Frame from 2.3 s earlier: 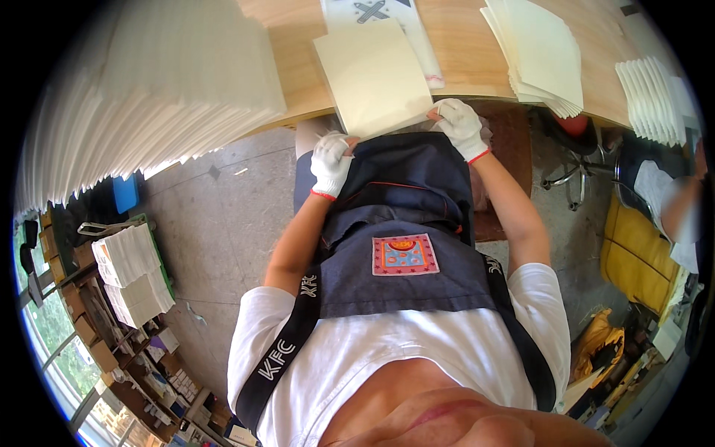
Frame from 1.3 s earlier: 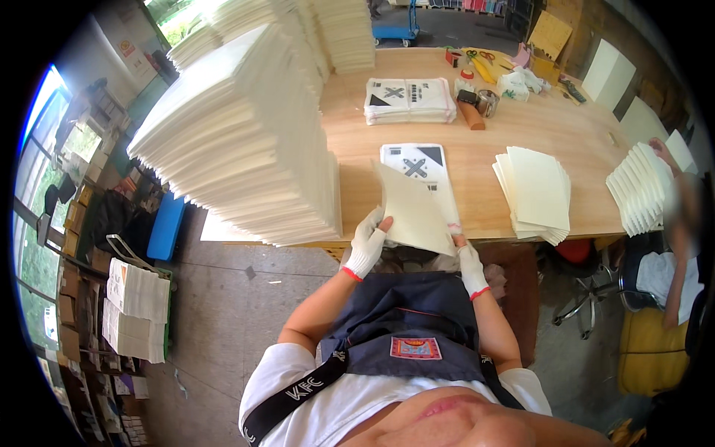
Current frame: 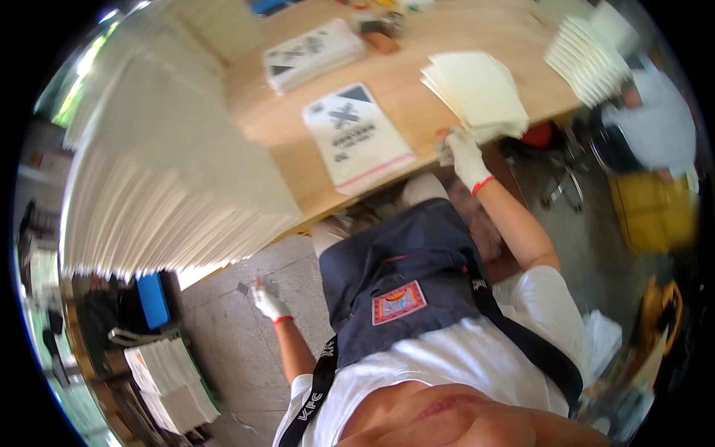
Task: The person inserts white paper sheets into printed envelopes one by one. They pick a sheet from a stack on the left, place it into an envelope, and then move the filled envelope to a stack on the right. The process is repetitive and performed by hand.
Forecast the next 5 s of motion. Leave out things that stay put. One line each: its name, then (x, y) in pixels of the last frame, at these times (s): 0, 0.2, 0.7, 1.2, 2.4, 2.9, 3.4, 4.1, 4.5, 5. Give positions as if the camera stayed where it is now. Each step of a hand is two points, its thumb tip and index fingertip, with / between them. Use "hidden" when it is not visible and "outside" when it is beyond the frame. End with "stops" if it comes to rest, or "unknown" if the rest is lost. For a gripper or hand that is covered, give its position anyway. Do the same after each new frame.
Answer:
cream paper sheets: (478, 89) (478, 89) (486, 95) (490, 105) (414, 178) (403, 194) (367, 155) (365, 158) (367, 159) (363, 165)
printed clear plastic sleeve: (355, 136) (355, 136) (355, 136) (364, 132) (385, 117) (380, 136) (373, 154) (384, 151) (393, 160) (391, 160)
left hand: (258, 283)/(256, 274) (305, 268)/(304, 259) (345, 219)/(347, 210) (346, 173)/(349, 163) (343, 173)/(341, 156) (405, 217)/(405, 205) (374, 212)/(377, 212) (349, 226)/(350, 225) (349, 223)/(353, 208) (346, 218)/(343, 223)
right hand: (446, 135)/(437, 134) (485, 131)/(477, 136) (487, 128)/(482, 132) (512, 136)/(511, 128) (440, 207)/(436, 205) (423, 223)/(417, 220) (404, 201)/(394, 204) (415, 182)/(415, 181) (446, 196)/(441, 178) (403, 197)/(408, 193)

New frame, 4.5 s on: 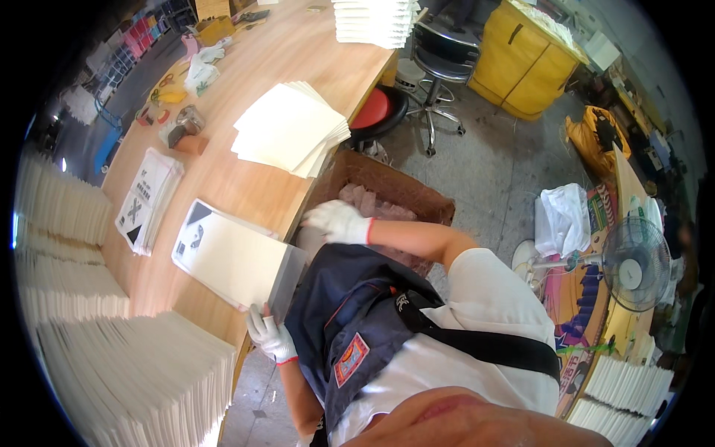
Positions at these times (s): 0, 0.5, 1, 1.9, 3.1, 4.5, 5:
cream paper sheets: (240, 263) (241, 270) (241, 272) (211, 242) hidden hidden hidden
printed clear plastic sleeve: (246, 265) (241, 269) (241, 272) (210, 243) hidden hidden hidden
cream paper sheets: (288, 126) (288, 126) (288, 126) (288, 126) (288, 126) (305, 259) (293, 236)
printed clear plastic sleeve: (199, 232) (199, 232) (199, 232) (199, 232) (199, 232) (229, 223) (222, 222)
left hand: (271, 320)/(263, 308) (267, 318)/(268, 323) (259, 312)/(262, 322) (211, 312)/(210, 307) (262, 354)/(259, 348) (233, 271)/(230, 261) (228, 274)/(227, 256)
right hand: (327, 236)/(311, 225) (293, 267)/(294, 261) (275, 257)/(281, 249) (273, 230)/(263, 240) (326, 149)/(324, 157) (336, 235)/(327, 234) (336, 237)/(331, 237)

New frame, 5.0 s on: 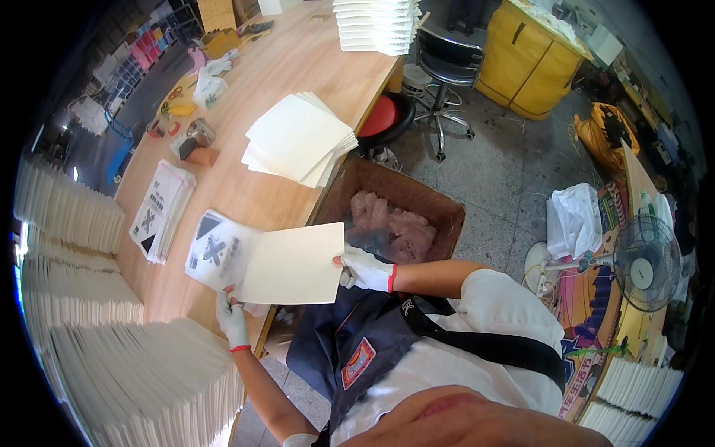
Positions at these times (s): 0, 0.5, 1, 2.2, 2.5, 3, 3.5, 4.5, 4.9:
cream paper sheets: (290, 265) (279, 284) (274, 301) (252, 284) (239, 289) (242, 290) (244, 289) (239, 298) (132, 331)
printed clear plastic sleeve: (223, 256) (224, 267) (230, 282) (258, 277) (252, 279) (253, 279) (256, 280) (247, 289) (137, 303)
left hand: (237, 305)/(233, 288) (273, 301)/(250, 298) (296, 291)/(290, 283) (316, 300)/(317, 292) (295, 315)/(298, 310) (294, 327)/(297, 321) (292, 333)/(293, 332) (259, 325)/(263, 329) (160, 413)/(144, 410)
right hand: (335, 258)/(331, 258) (344, 262)/(339, 261) (334, 280)/(331, 280) (313, 270)/(302, 278) (304, 292)/(300, 296) (299, 316)/(292, 311) (369, 206)/(374, 205) (296, 258)/(304, 265) (196, 258)/(192, 263)

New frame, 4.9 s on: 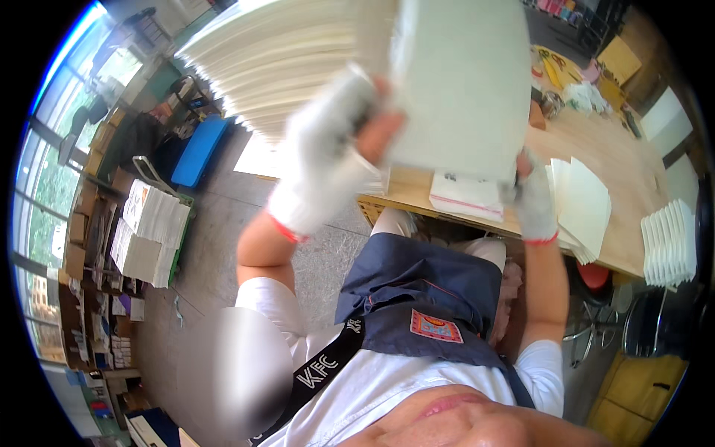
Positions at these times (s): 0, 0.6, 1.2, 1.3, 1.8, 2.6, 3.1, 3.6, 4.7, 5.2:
cream paper sheets: (588, 207) (588, 207) (586, 207) (586, 208) (589, 215) (510, 241) (497, 228) (494, 232) (496, 227) (496, 219)
printed clear plastic sleeve: (467, 193) (467, 193) (478, 161) (483, 157) (484, 159) (471, 162) (474, 156) (470, 158) stops
left hand: (394, 115)/(380, 90) (203, 112)/(198, 90) (482, 197)/(485, 184) (492, 193)/(493, 179) (488, 182)/(487, 176) (445, 185)/(452, 183) (443, 178)/(453, 174) (441, 191)/(447, 184) (459, 228)/(448, 227) (520, 275)/(532, 261)
right hand: (514, 149)/(500, 142) (456, 67)/(441, 87) (563, 232)/(556, 228) (561, 229)/(555, 225) (565, 239)/(560, 239) (539, 277)/(534, 268) (501, 278)/(497, 273) (505, 275)/(507, 268) (501, 269)/(498, 267) (491, 274)/(490, 269)

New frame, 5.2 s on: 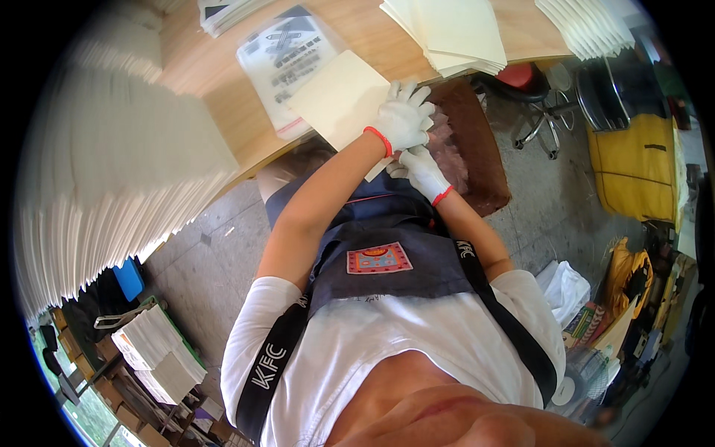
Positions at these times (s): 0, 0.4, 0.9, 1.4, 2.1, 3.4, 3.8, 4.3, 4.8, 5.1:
cream paper sheets: (349, 106) (352, 107) (367, 102) (363, 106) (350, 140) (310, 89) (310, 88) (308, 89) (311, 95) (305, 96)
printed clear plastic sleeve: (293, 67) (293, 67) (289, 61) (284, 74) (277, 99) (312, 92) (312, 91) (310, 93) (313, 100) (307, 100)
left hand: (427, 133)/(431, 111) (409, 119)/(404, 99) (290, 104)/(293, 102) (303, 126)/(306, 116) (328, 139)/(342, 130) (301, 165)/(305, 159) (298, 166)/(300, 160) (299, 166)/(305, 163) (294, 173)/(295, 170) (299, 160)/(294, 160)
right hand: (396, 152)/(393, 147) (405, 141)/(401, 138) (417, 126)/(415, 119) (413, 128)/(408, 121) (402, 164)/(396, 159) (333, 151)/(332, 146) (327, 157)/(322, 153) (319, 159)/(316, 154) (456, 121)/(455, 122) (409, 132)/(407, 122)

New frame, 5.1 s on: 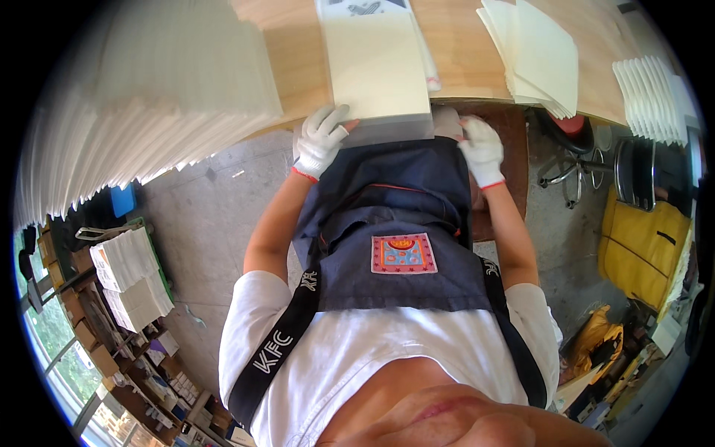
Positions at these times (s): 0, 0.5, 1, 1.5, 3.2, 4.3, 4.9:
cream paper sheets: (377, 67) (368, 78) outside hidden hidden hidden hidden
printed clear plastic sleeve: (377, 72) (368, 78) outside hidden hidden hidden hidden
cream paper sheets: (546, 53) (546, 53) (546, 53) (546, 53) (555, 68) (436, 105) (433, 113)
printed clear plastic sleeve: (364, 8) (364, 8) (364, 8) (364, 8) (389, 35) (390, 18) (378, 30)
left hand: (347, 127)/(343, 126) (325, 118)/(324, 129) (273, 129)/(236, 132) unknown
right hand: (460, 139)/(462, 128) (430, 104)/(430, 114) (438, 44)/(415, 34) unknown

